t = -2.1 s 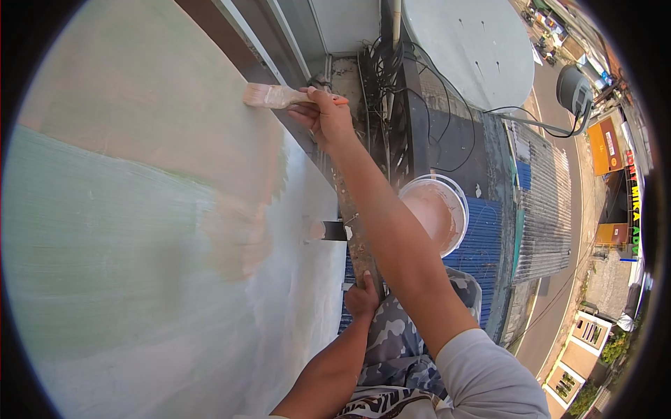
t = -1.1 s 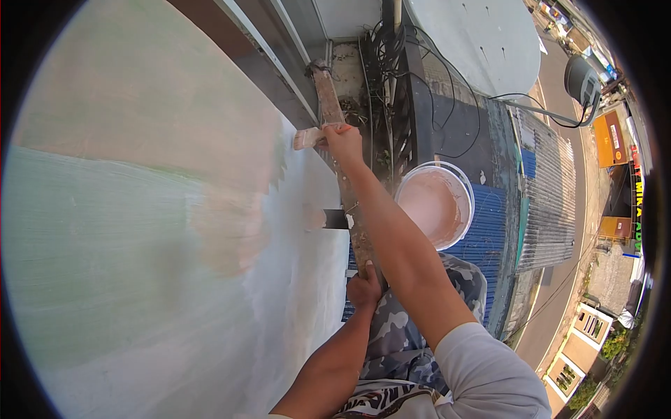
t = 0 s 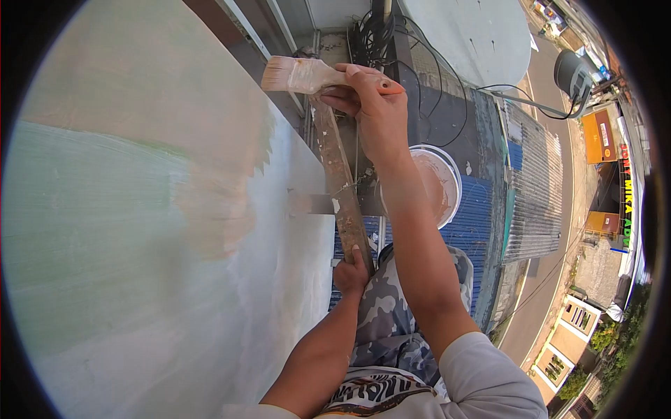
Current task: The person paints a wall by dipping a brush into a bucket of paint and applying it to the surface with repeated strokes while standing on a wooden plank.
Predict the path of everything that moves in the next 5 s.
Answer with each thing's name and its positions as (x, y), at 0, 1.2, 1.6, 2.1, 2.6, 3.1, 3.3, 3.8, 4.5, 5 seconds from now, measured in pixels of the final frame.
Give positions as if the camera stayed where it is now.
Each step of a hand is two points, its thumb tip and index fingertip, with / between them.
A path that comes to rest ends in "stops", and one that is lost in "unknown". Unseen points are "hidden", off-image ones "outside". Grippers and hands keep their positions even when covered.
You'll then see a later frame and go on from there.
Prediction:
paintbrush with orange-tipped handle: (323, 78) (462, 215) (466, 216) (387, 202) (280, 196) (281, 181) (278, 187) hidden hidden (126, 57)
left hand: (356, 246)/(351, 265) (354, 246)/(349, 265) (351, 258)/(349, 263) (360, 279)/(359, 280) (361, 259)/(353, 266) (357, 248)/(352, 268) stops
right hand: (354, 70)/(339, 71) (476, 213)/(470, 209) (489, 227)/(481, 220) (425, 211)/(413, 200) (291, 188)/(289, 183) (300, 171)/(295, 169) (283, 176)/(282, 176) unknown

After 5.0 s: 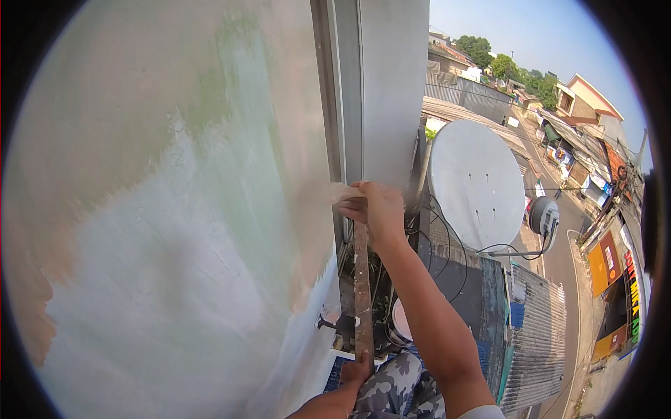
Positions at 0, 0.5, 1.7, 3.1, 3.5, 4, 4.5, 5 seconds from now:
paintbrush with orange-tipped handle: (347, 192) hidden (345, 268) (357, 240) (348, 243) (434, 284) (425, 315) (437, 327)
right hand: (361, 179)/(351, 180) outside (355, 264)/(348, 263) (366, 235)/(361, 236) (357, 239)/(351, 239) (443, 280)/(440, 281) (426, 309)/(429, 312) (440, 325)/(442, 324)

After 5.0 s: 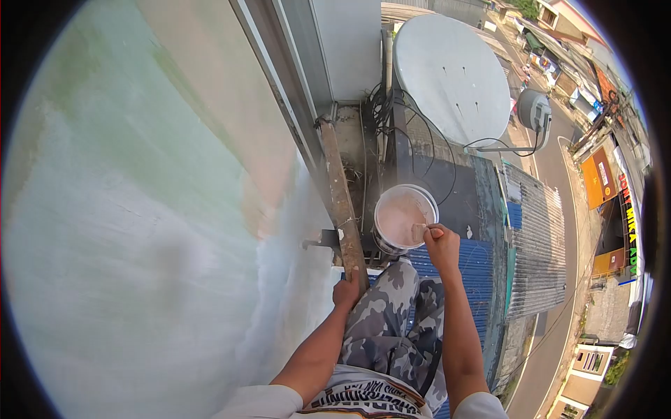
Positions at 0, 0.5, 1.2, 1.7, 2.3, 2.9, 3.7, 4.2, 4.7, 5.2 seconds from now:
paintbrush with orange-tipped handle: (425, 231) (432, 231) (324, 202) (299, 223) (306, 211) (223, 79) hidden (252, 116) outside hidden
left hand: (357, 267)/(348, 286) (340, 301)/(339, 305) (352, 307)/(355, 315) (363, 294)/(357, 305) stops
right hand: (428, 230)/(430, 227) (449, 234)/(443, 232) (352, 202)/(340, 198) (313, 218)/(310, 217) (319, 204)/(314, 206) (259, 60)/(243, 66) unknown

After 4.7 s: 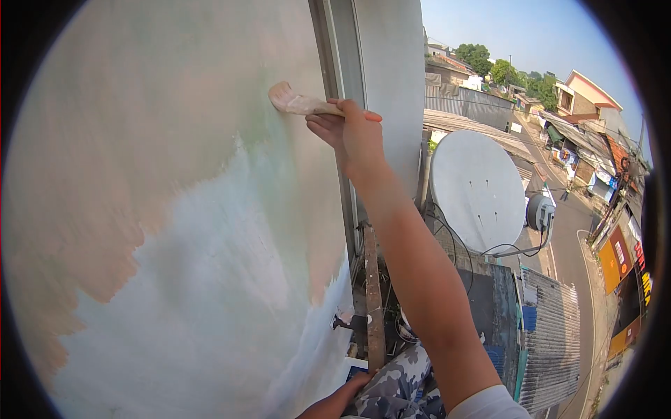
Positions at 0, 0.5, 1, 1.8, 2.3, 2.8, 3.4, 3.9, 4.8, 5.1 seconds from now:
paintbrush with orange-tipped handle: (320, 107) outside (348, 187) (359, 204) outside (376, 222) (436, 293) (435, 305) (443, 318) (447, 319)
right hand: (343, 103)/(330, 104) outside (363, 171)/(355, 179) (369, 189)/(363, 193) outside (392, 214)/(384, 217) (435, 288)/(440, 292) (438, 301)/(441, 305) (458, 318)/(454, 318) (461, 324)/(455, 322)

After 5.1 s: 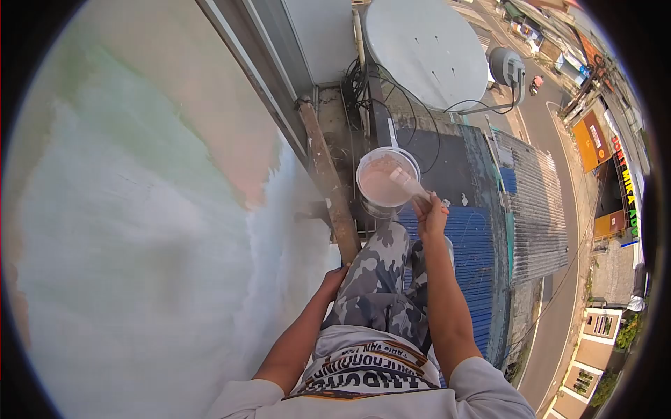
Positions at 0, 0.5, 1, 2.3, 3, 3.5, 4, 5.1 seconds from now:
paintbrush with orange-tipped handle: (415, 189) (349, 184) (226, 171) (272, 172) (243, 119) (201, 78) hidden outside
left hand: (348, 262)/(353, 271) (364, 278)/(343, 268) (377, 276)/(351, 260) stops
right hand: (433, 193)/(426, 191) (376, 186)/(367, 183) (234, 154)/(231, 158) (275, 153)/(270, 159) (255, 103)/(248, 108) (222, 58)/(212, 67) unknown

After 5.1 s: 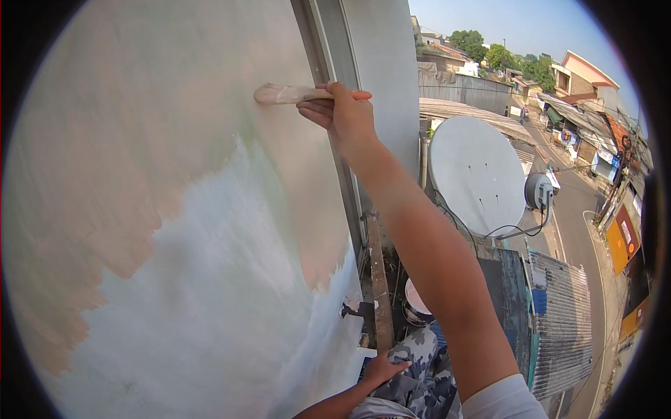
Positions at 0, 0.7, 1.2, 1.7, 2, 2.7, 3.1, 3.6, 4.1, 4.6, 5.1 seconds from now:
paintbrush with orange-tipped handle: (308, 94) (312, 73) (344, 215) (300, 163) (324, 254) (330, 251) (271, 67) (291, 193) (291, 178) (304, 132) (345, 301)
right hand: (332, 86)/(319, 88) (334, 67)/(321, 69) (346, 205)/(340, 210) (325, 155)/(312, 158) (332, 239)/(329, 247) (337, 228)/(331, 237) (288, 47)/(281, 62) (296, 169)/(299, 185) (310, 163)/(296, 173) (317, 120)/(307, 127) (355, 292)/(349, 295)

